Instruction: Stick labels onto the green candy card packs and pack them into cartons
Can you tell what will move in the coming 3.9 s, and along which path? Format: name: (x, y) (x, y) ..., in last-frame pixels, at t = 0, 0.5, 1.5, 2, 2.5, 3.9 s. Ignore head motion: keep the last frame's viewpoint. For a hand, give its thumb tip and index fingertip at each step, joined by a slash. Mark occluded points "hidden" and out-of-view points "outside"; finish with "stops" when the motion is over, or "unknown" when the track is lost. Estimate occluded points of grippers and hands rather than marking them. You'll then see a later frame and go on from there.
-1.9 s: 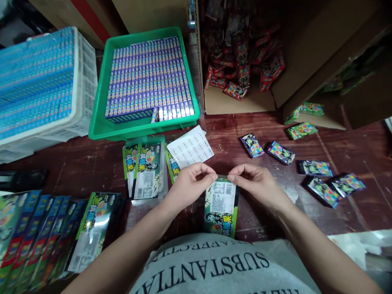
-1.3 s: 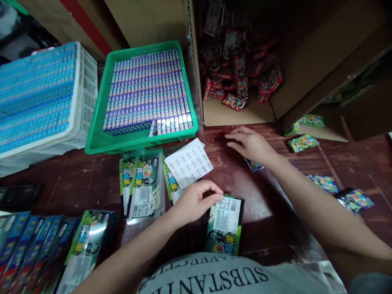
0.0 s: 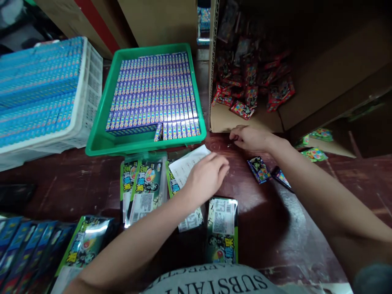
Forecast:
left hand: (227, 166)/(228, 168) (228, 145)/(227, 149) (233, 170)/(230, 167) (231, 171)/(232, 170) (226, 178)/(235, 179) (216, 186)/(210, 176)
right hand: (237, 142)/(230, 140) (243, 141)/(236, 138) (245, 170)/(243, 170) (244, 170)/(238, 170) (241, 168)/(238, 168) (243, 189)/(243, 191)

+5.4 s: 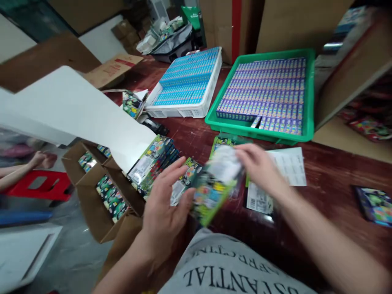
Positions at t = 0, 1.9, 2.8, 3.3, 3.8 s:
green candy card pack in clear sleeve: (216, 185) (176, 177) stops
green candy card pack in clear sleeve: hidden (282, 219) (255, 184) (256, 202) (250, 206)
left hand: (197, 190)/(196, 171) (292, 226)/(289, 214) (250, 170)/(242, 157) (249, 180)/(250, 177) (251, 174)/(250, 177)
right hand: (236, 154)/(232, 154) (310, 224)/(300, 207) (265, 194)/(270, 179) (270, 191)/(267, 180) (267, 184)/(264, 184)

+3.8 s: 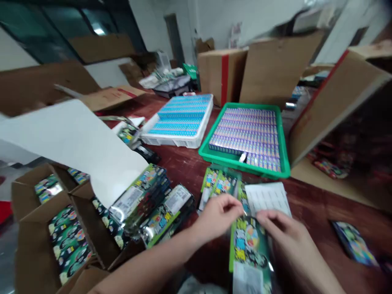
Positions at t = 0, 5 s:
green candy card pack in clear sleeve: (250, 257) outside
left hand: (249, 218)/(248, 221) (251, 218)/(272, 213)
right hand: (264, 229)/(262, 229) (271, 200)/(252, 196)

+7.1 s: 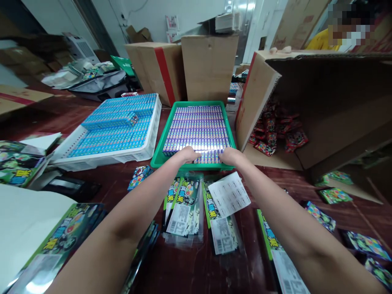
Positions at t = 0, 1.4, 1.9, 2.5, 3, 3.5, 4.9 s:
green candy card pack in clear sleeve: (282, 253) (282, 253) (282, 253) (282, 253) (282, 253) (282, 253) (282, 241)
stack of small purple candy boxes: (209, 157) (266, 171) (266, 171) (254, 176) (248, 170) stops
small blue candy box: hidden hidden hidden hidden (144, 172) (306, 247) (352, 269)
small purple candy box: hidden (274, 164) (272, 163) (265, 168) (262, 168) (352, 271) outside
left hand: (205, 156)/(198, 158) (280, 171)/(261, 158) (274, 179)/(279, 171) (239, 170)/(254, 168) (142, 189)/(153, 158) (302, 275)/(300, 222) (292, 265)/(296, 228)
right hand: (218, 156)/(221, 152) (290, 161)/(278, 147) (267, 187)/(260, 176) (271, 189)/(268, 158) (262, 183)/(250, 155) outside/(332, 232) (354, 293)/(370, 258)

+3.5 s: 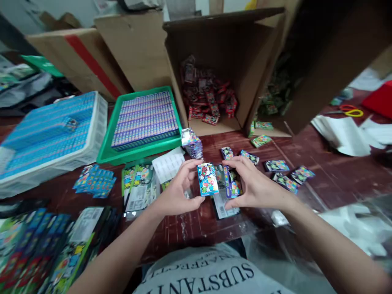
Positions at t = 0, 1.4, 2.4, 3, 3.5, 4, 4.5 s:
green candy card pack in clear sleeve: (225, 200) (217, 187) (212, 194) (212, 190) (212, 187) stops
small blue candy box: (208, 179) (255, 186) (236, 193) hidden hidden hidden hidden
small purple candy box: (232, 182) (266, 195) hidden hidden hidden hidden hidden
handful of red candy packets: hidden hidden hidden (226, 106) (226, 136) (229, 139) (229, 139)
red candy packet: hidden hidden hidden hidden hidden (228, 145) (254, 181)
small green candy packet: (261, 140) (261, 140) (261, 140) (261, 140) (261, 140) (265, 144) (270, 190)
left hand: (205, 197)/(204, 164) (220, 199)/(222, 173) (217, 206)/(220, 181) unknown
right hand: (226, 209)/(221, 163) (257, 200)/(262, 174) (240, 206)/(233, 187) (223, 110)/(227, 99) (230, 134)/(234, 124) (259, 145)/(266, 137) (270, 194)/(272, 174)

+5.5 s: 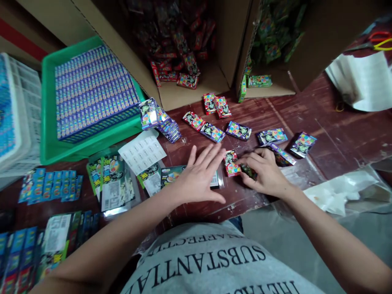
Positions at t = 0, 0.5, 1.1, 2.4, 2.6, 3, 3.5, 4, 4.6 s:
green candy card pack in clear sleeve: (190, 178) (190, 178) (199, 182) (157, 192) (150, 200) (143, 211) (131, 221) (121, 224) (128, 224)
red candy packet: (232, 163) (224, 160) (227, 179) hidden hidden hidden hidden hidden hidden
small green candy packet: (249, 170) (250, 177) (249, 175) (171, 177) hidden hidden hidden hidden hidden
left hand: (222, 196)/(223, 152) (203, 191)/(204, 161) (209, 198)/(211, 167) (183, 200)/(161, 167) (157, 188)/(137, 169) (148, 200)/(135, 184) (123, 199)/(130, 195) (120, 199)/(126, 196) (122, 201)/(126, 200)
right hand: (241, 177)/(235, 162) (229, 173)/(223, 149) (256, 188)/(240, 166) (185, 203)/(161, 169) (172, 182)/(170, 163) (155, 188)/(157, 172) (147, 191)/(150, 178) (138, 195)/(138, 191) (131, 177)/(130, 171)

